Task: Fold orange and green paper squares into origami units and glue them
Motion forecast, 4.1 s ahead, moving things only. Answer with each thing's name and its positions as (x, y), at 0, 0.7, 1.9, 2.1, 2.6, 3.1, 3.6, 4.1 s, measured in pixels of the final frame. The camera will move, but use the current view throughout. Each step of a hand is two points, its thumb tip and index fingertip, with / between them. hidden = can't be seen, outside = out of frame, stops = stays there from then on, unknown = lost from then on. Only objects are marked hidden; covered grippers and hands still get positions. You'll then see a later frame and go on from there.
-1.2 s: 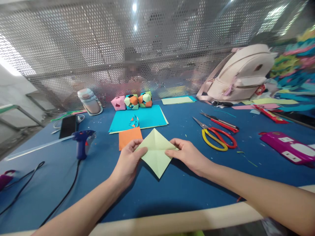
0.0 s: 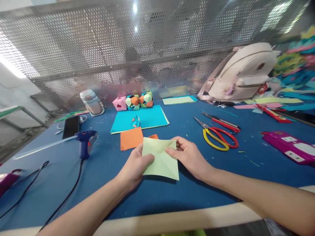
light green paper square: (160, 158) (160, 158) (161, 159) (160, 160) (160, 160) (160, 159) (161, 160) (163, 165)
left hand: (158, 158)/(159, 143) (159, 158)/(157, 144) (160, 157)/(160, 149) (160, 158)/(161, 150) (158, 158)/(159, 150) (156, 155)/(156, 143) (152, 153)/(152, 150) (154, 154)/(156, 153)

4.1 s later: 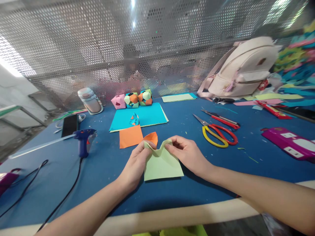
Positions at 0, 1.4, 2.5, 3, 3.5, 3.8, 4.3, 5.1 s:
light green paper square: (162, 163) (166, 167) (163, 166) (162, 166) (162, 167) (162, 167) (163, 168) (165, 170)
left hand: (152, 151)/(155, 150) (163, 152)/(161, 160) (160, 152)/(159, 158) (159, 151)/(157, 158) (159, 157)/(160, 160) (164, 154)/(163, 159) (162, 154)/(161, 161) (158, 161)/(166, 159)
right hand: (165, 145)/(165, 148) (162, 149)/(164, 154) (164, 155)/(164, 154) (164, 151)/(163, 153) (164, 153)/(164, 156) (166, 152)/(167, 157) (166, 154)/(166, 157) (174, 159)/(164, 165)

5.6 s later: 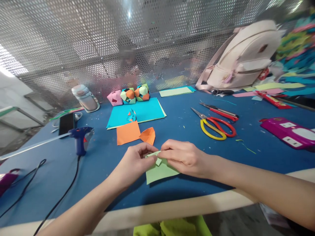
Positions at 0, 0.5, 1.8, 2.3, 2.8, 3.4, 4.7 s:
light green paper square: (160, 168) (159, 167) (159, 164) (162, 165) (160, 167) (161, 164) (166, 160)
left hand: (160, 158)/(160, 156) (156, 155)/(158, 154) (153, 156)/(155, 158) (157, 160)/(159, 159) (157, 157)/(157, 163) (158, 154)/(160, 161) (158, 150)/(156, 155)
right hand: (167, 156)/(155, 159) (162, 155)/(157, 156) (163, 149)/(159, 153) (162, 152)/(162, 158) (161, 154)/(162, 159) (164, 152)/(164, 159) (165, 147)/(167, 152)

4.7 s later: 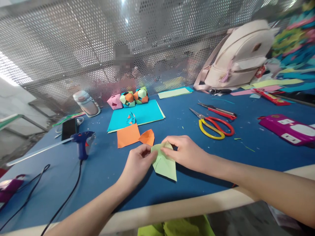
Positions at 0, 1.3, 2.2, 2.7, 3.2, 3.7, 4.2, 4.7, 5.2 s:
light green paper square: (164, 161) (162, 160) (162, 161) (164, 162) (167, 163) (166, 158) (163, 158) (164, 158) (160, 152)
left hand: (157, 151)/(155, 157) (154, 148)/(160, 148) (154, 148)/(160, 148) (154, 150)/(160, 153) (156, 153)/(157, 158) (157, 154)/(153, 161) (156, 154)/(156, 151) (158, 156)/(159, 158) (153, 152)/(153, 152)
right hand: (164, 148)/(166, 153) (166, 153)/(158, 158) (165, 156)/(160, 160) (159, 150)/(160, 153) (160, 152)/(160, 155) (162, 155)/(159, 153) (163, 151)/(161, 157) (160, 149)/(162, 156) (159, 150)/(156, 142)

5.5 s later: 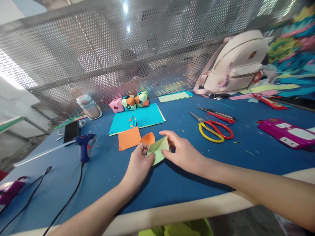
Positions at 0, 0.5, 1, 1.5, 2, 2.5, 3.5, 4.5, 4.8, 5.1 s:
light green paper square: (158, 150) (156, 153) (157, 156) (160, 162) (160, 161) (159, 161) (160, 158) stops
left hand: (156, 155)/(153, 151) (160, 156)/(160, 151) (162, 154)/(161, 153) (163, 154)/(161, 161) (155, 156)/(157, 164) (155, 151)/(162, 159) (155, 150)/(161, 149) (157, 150)/(160, 158) (159, 150)/(160, 160) (157, 149)/(153, 164)
right hand: (164, 151)/(158, 135) (162, 154)/(156, 143) (162, 152)/(157, 148) (163, 153)/(161, 158) (165, 152)/(157, 156) (164, 155)/(156, 158) (162, 148)/(158, 151) stops

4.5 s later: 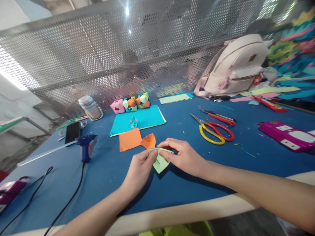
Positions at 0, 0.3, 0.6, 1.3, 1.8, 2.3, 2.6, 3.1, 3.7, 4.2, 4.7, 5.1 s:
left hand: (158, 151)/(161, 159) (160, 151)/(161, 161) (158, 150)/(154, 165) (157, 150)/(154, 160) (156, 152)/(157, 158) (152, 153)/(155, 157) (153, 152)/(156, 156) (156, 151)/(156, 158) (158, 151)/(156, 162) (155, 150)/(156, 159) (153, 149)/(155, 158) (154, 149)/(159, 155)
right hand: (161, 151)/(158, 151) (162, 150)/(157, 153) (162, 150)/(158, 152) (160, 150)/(161, 156) (161, 148)/(162, 156) (165, 157)/(156, 150) (166, 155)/(160, 155) (165, 147)/(168, 150) (164, 150)/(165, 156) (166, 152)/(156, 151) (166, 154)/(154, 150) (165, 156)/(154, 151)

